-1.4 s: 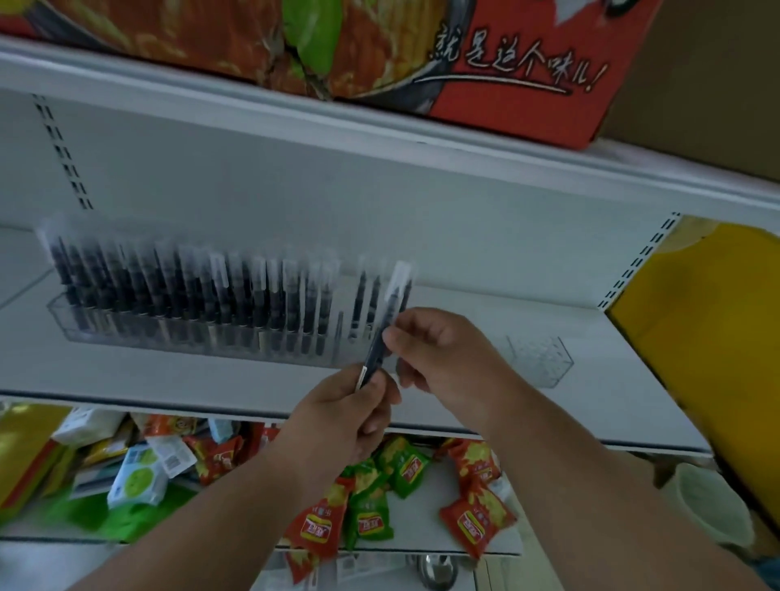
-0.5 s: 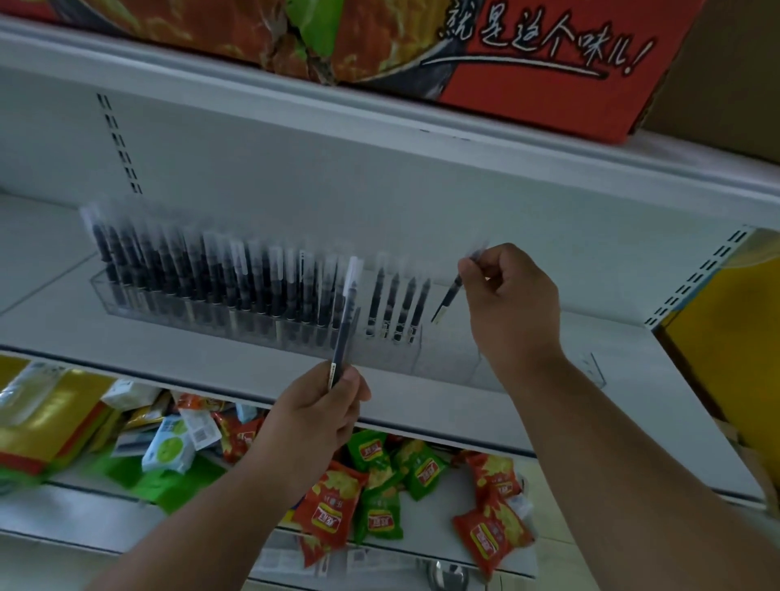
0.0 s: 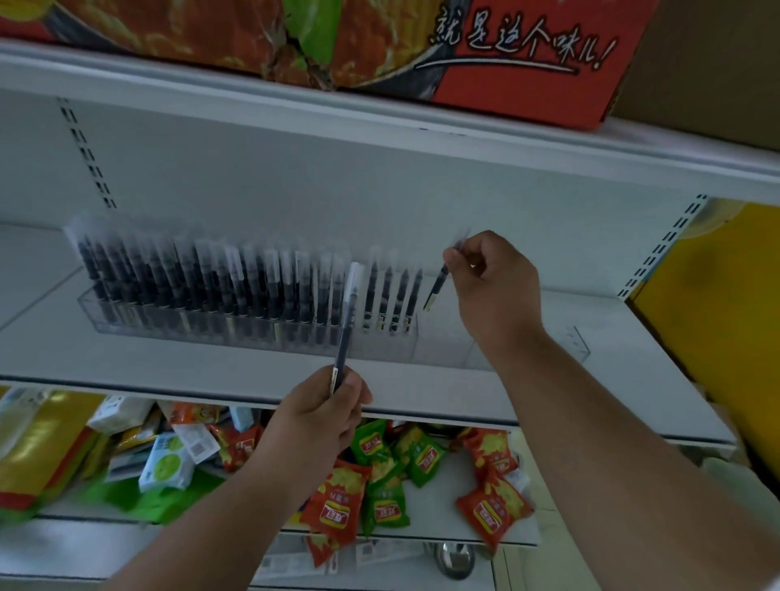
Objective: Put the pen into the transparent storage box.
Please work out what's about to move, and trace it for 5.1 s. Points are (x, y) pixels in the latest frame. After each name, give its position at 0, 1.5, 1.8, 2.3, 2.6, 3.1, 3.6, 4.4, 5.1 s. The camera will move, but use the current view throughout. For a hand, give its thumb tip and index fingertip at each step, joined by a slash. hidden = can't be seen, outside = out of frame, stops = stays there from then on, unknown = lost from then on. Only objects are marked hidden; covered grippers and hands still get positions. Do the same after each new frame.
black pen with clear cap: (442, 274) (429, 294) stops
black pen with clear cap: (346, 325) (446, 291) (438, 302) stops
left hand: (351, 378)/(361, 406) (409, 370)/(402, 331) (404, 377)/(400, 334) (378, 388)/(373, 354) (285, 467)/(276, 438) outside outside outside outside
right hand: (451, 249)/(457, 261) (455, 275)/(452, 284) (446, 286)/(440, 293) (445, 328)/(442, 303) (331, 381)/(330, 340) outside outside outside outside

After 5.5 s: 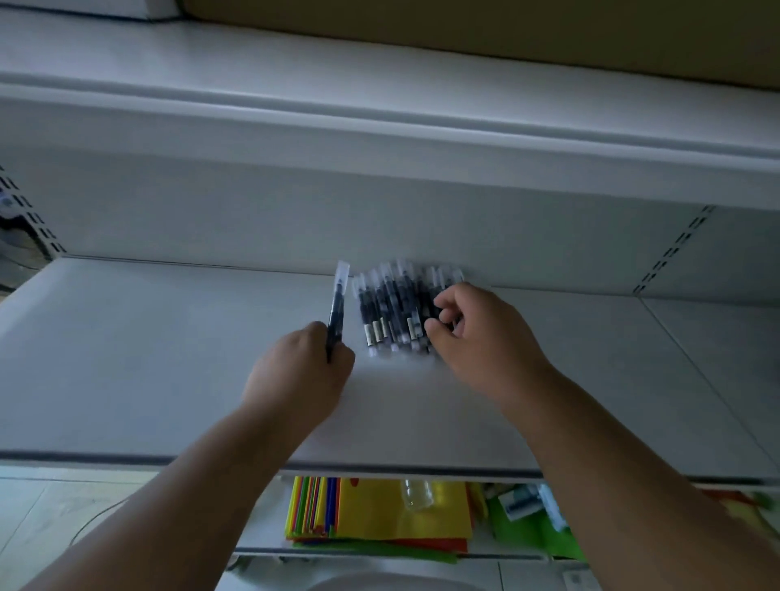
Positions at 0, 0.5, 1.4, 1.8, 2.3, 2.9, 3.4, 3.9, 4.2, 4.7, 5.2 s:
black pen with clear cap: hidden (394, 297) outside outside outside outside outside outside outside outside outside
black pen with clear cap: (339, 311) (325, 321) (687, 408) outside outside outside outside outside outside outside outside
black pen with clear cap: (334, 311) (317, 320) (674, 402) outside outside outside outside outside outside outside outside
left hand: (334, 335)/(323, 357) (308, 372)/(329, 371) (671, 442)/(701, 456) outside outside outside outside outside outside outside outside
right hand: (428, 320)/(434, 305) (429, 322)/(436, 336) outside outside outside outside outside outside outside outside outside

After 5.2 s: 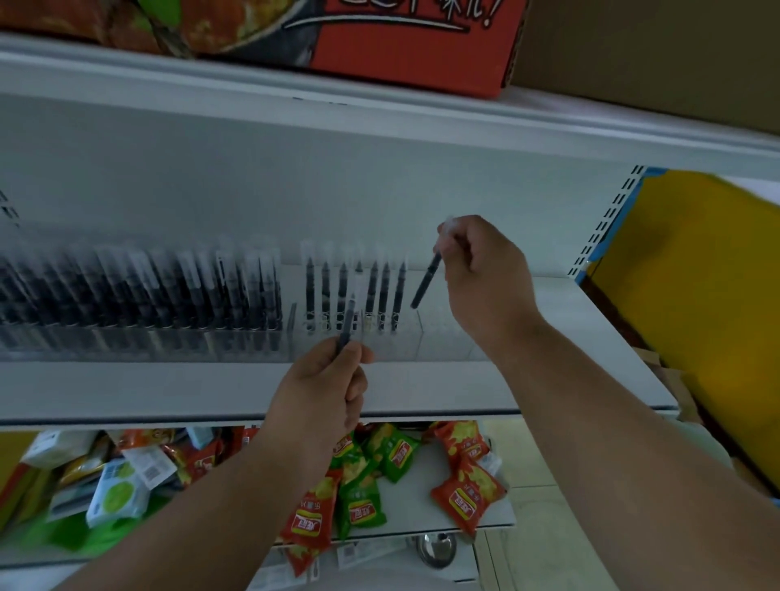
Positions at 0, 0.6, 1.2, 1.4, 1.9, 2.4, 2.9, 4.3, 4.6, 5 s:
black pen with clear cap: (431, 267) (413, 292) (413, 292) (413, 292) (413, 292) (413, 292) (413, 292) hidden hidden hidden
black pen with clear cap: (349, 319) (358, 313) (462, 273) (451, 271) (427, 292) (431, 294) (431, 294) hidden hidden hidden
left hand: (350, 347)/(369, 362) (360, 337)/(376, 353) (391, 344)/(384, 319) (394, 364)/(384, 323) (392, 361)/(385, 322) (388, 363)/(379, 318) (173, 437)/(165, 402) outside outside outside
right hand: (450, 239)/(439, 248) (406, 276)/(417, 292) (481, 238)/(482, 254) (458, 243)/(474, 262) (424, 271)/(446, 283) (425, 299)/(440, 292) (162, 349)/(175, 312) outside outside outside

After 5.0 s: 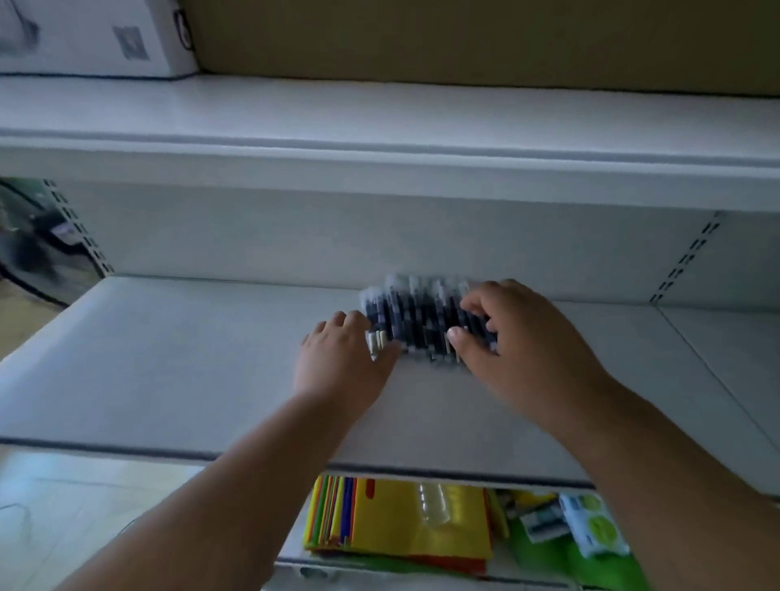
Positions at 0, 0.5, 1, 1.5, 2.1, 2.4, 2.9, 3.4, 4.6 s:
black pen with clear cap: hidden hidden hidden (461, 312) (496, 298) (651, 353) outside hidden outside
black pen with clear cap: hidden hidden (334, 312) (333, 306) (372, 313) (494, 339) outside hidden outside
black pen with white label: hidden hidden (353, 313) (353, 301) (381, 299) (482, 323) outside outside outside
left hand: (396, 338)/(366, 325) (373, 336)/(353, 343) (343, 330)/(335, 351) (345, 343)/(353, 364) (375, 338)/(390, 358) (476, 368)/(488, 389) outside outside outside
right hand: (452, 330)/(462, 308) (440, 329)/(452, 310) (458, 327)/(470, 313) (460, 330)/(476, 321) (492, 339)/(494, 340) (595, 404)/(600, 383) outside unknown

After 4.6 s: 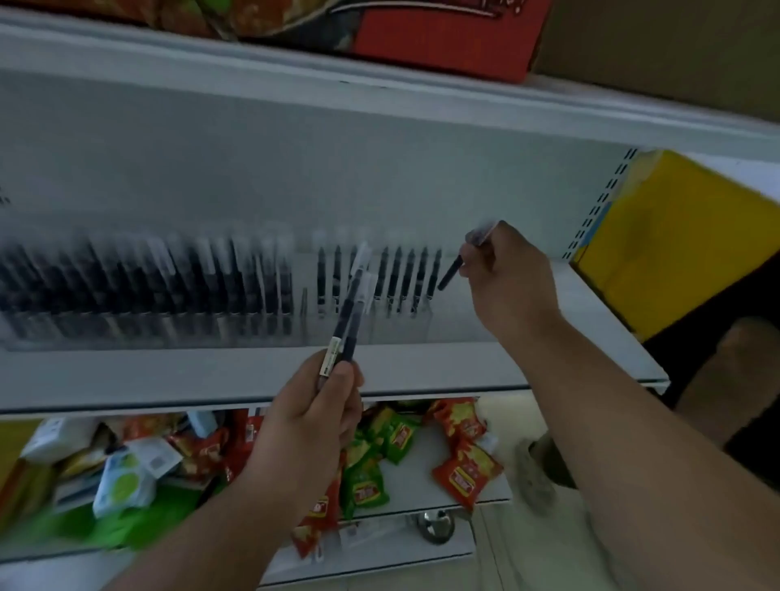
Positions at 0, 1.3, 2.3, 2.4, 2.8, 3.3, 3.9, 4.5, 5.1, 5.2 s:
black pen with clear cap: (463, 257) (483, 280) (483, 280) (483, 280) (483, 280) (483, 280) (483, 280) (483, 280) hidden hidden
black pen with clear cap: (355, 324) (527, 264) (498, 280) (498, 280) (498, 280) (498, 280) (498, 280) (498, 280) hidden hidden
black pen with white label: (346, 312) (408, 328) (417, 314) (448, 317) (524, 253) (495, 252) (476, 279) (503, 282) hidden hidden
left hand: (339, 363)/(353, 391) (390, 374)/(401, 409) (401, 363)/(413, 393) (429, 361)/(440, 390) (448, 349)/(442, 350) (431, 350)/(415, 308) (433, 353)/(413, 312) (337, 399)/(316, 367) outside outside
right hand: (468, 241)/(470, 252) (523, 235)/(515, 251) (459, 262)/(466, 280) (449, 281)/(448, 308) (522, 240)/(520, 254) (494, 238)/(501, 250) (472, 271)/(478, 278) (373, 324)/(383, 286) outside outside

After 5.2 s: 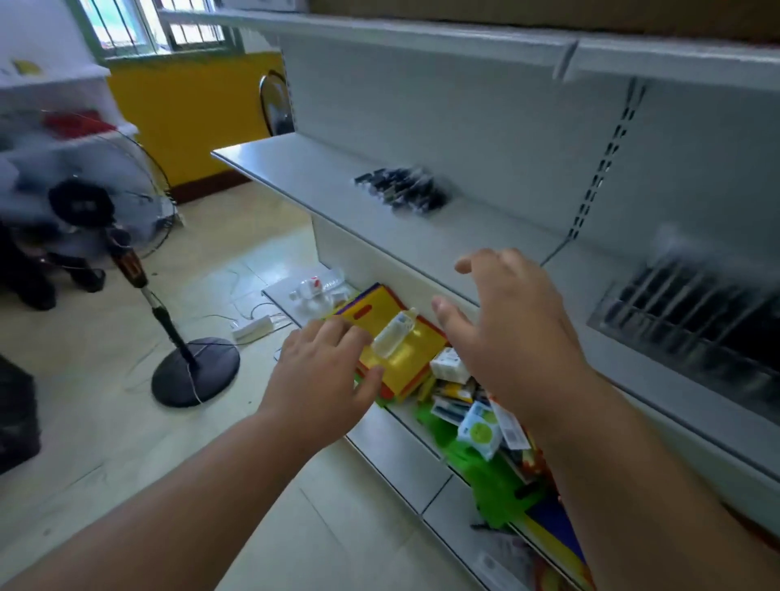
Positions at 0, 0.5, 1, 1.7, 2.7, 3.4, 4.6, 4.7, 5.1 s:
pair of black pens: hidden hidden hidden (368, 167) (348, 157) (348, 158) (355, 160) stops
left hand: (376, 366)/(364, 349) (370, 244)/(365, 230) (356, 190)/(358, 184) (361, 175)/(358, 174) (329, 170)/(335, 170) (328, 176)/(336, 170) (337, 178)/(342, 170) stops
right hand: (438, 293)/(457, 267) (404, 190)/(423, 177) (373, 160)/(391, 151) (368, 149)/(387, 146) (401, 193)/(402, 199) (389, 193)/(388, 198) (392, 197)/(395, 198) (391, 196)/(397, 199) (401, 196)/(401, 207)

